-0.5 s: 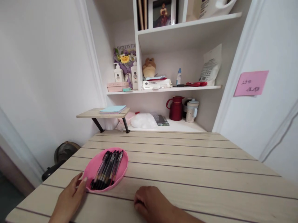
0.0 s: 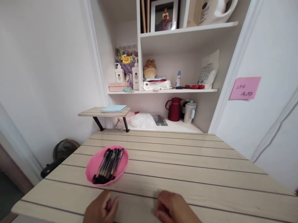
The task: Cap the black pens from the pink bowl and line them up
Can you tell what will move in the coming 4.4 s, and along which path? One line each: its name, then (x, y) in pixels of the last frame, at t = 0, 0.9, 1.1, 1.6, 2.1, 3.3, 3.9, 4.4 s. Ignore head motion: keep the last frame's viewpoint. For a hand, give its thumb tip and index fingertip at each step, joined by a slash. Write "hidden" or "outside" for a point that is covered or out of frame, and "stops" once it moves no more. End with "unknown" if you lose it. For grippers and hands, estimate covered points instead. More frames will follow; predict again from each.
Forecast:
pink bowl of pens: (108, 165) (108, 165) (108, 165) (108, 165) (108, 165) (111, 167) (118, 164) (132, 159)
left hand: (117, 199)/(109, 210) (154, 145)/(156, 144) (152, 134)/(152, 125) (143, 137)/(141, 123) (145, 136)/(142, 123) (94, 175)/(97, 170) (100, 162)/(105, 155) (121, 153)/(123, 149)
right hand: (162, 213)/(161, 214) (176, 150)/(180, 155) (185, 132)/(189, 122) (188, 135)/(196, 122) (184, 135)/(191, 123) (163, 187)/(157, 190) (135, 165)/(136, 167) (141, 165)/(142, 167)

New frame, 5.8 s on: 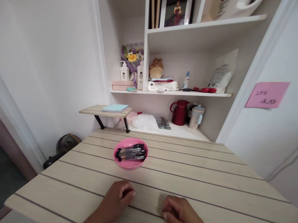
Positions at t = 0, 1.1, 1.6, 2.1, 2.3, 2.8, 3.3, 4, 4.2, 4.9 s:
black pen: hidden hidden hidden hidden hidden hidden hidden (187, 179) (184, 183) (182, 187)
left hand: (133, 193)/(131, 200) (153, 145)/(151, 160) (148, 146)/(148, 161) (148, 142)/(147, 156) (148, 144)/(146, 153) (131, 154)/(133, 151) (130, 150)/(132, 151) (193, 181)/(190, 176) (192, 181)/(189, 176) (188, 180)/(188, 174)
right hand: (164, 216)/(167, 220) (226, 154)/(216, 164) (210, 155)/(204, 167) (226, 156)/(218, 166) (195, 158)/(194, 160) (183, 168)/(182, 167) (181, 169)/(180, 171) (188, 161)/(184, 171) (187, 161)/(184, 170) (189, 160)/(189, 167)

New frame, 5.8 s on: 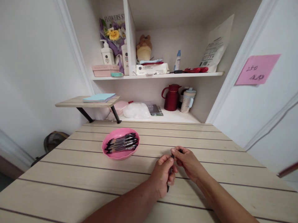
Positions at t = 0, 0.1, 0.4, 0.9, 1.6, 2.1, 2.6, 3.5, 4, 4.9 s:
black pen: (170, 172) (170, 170) (170, 170) (170, 170) (167, 166) (184, 151) (210, 137) (212, 135) stops
clear pen cap with black clip: (181, 151) (182, 150) (183, 150) (184, 151) (184, 150) hidden hidden (209, 142) (212, 141) (211, 131)
small silver pen tip cone: (174, 150) (173, 151) (173, 150) (173, 151) (176, 148) hidden hidden (201, 142) (201, 147) (201, 147)
left hand: (174, 158)/(173, 162) (174, 158)/(174, 162) (173, 158)/(174, 162) (173, 158)/(173, 162) (167, 154)/(167, 154) (164, 151)/(167, 149) (169, 153)/(172, 153) (175, 155)/(176, 155) (178, 158)/(179, 159) unknown
right hand: (173, 149)/(174, 154) (174, 149)/(171, 150) (174, 149)/(171, 150) (173, 149)/(173, 152) (172, 148)/(178, 152) (183, 149)/(186, 150) (209, 135)/(209, 135) (207, 141)/(206, 143) (212, 143)/(207, 138) (210, 129)/(210, 131)

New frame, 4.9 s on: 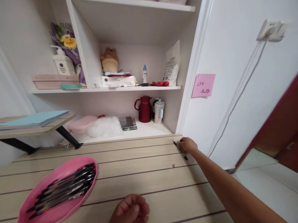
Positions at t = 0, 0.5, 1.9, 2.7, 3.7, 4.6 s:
right hand: (179, 143)/(180, 144) (182, 143)/(182, 146) (187, 152)/(187, 153) (186, 148)/(187, 152) (188, 144)/(188, 151) (186, 154)/(186, 154)

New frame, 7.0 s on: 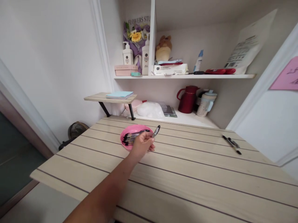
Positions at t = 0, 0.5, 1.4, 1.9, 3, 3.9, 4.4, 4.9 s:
black pen: (150, 140) (178, 166) (184, 166) (173, 169) stops
clear pen cap with black clip: (156, 131) (181, 149) (190, 154) hidden (186, 159) (185, 151) (186, 152) (190, 156)
left hand: (155, 139)/(153, 138) (185, 162)/(178, 160) (187, 172)/(191, 170) (178, 159)/(180, 162) stops

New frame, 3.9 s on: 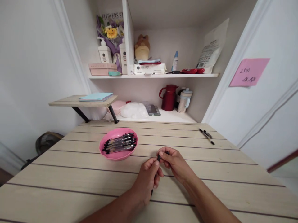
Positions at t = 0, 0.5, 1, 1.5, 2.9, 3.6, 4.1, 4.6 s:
black pen: (155, 173) (155, 173) (156, 172) (155, 173) (156, 173) (158, 168) stops
clear pen cap with black clip: (167, 153) (167, 154) (171, 157) hidden (189, 148) (197, 132) stops
right hand: (159, 152)/(159, 156) (159, 152)/(161, 157) (167, 146)/(164, 145) (164, 146)/(166, 149) (196, 150)/(196, 151) (200, 135)/(198, 134) (202, 133)/(202, 135) (202, 138)/(204, 140)

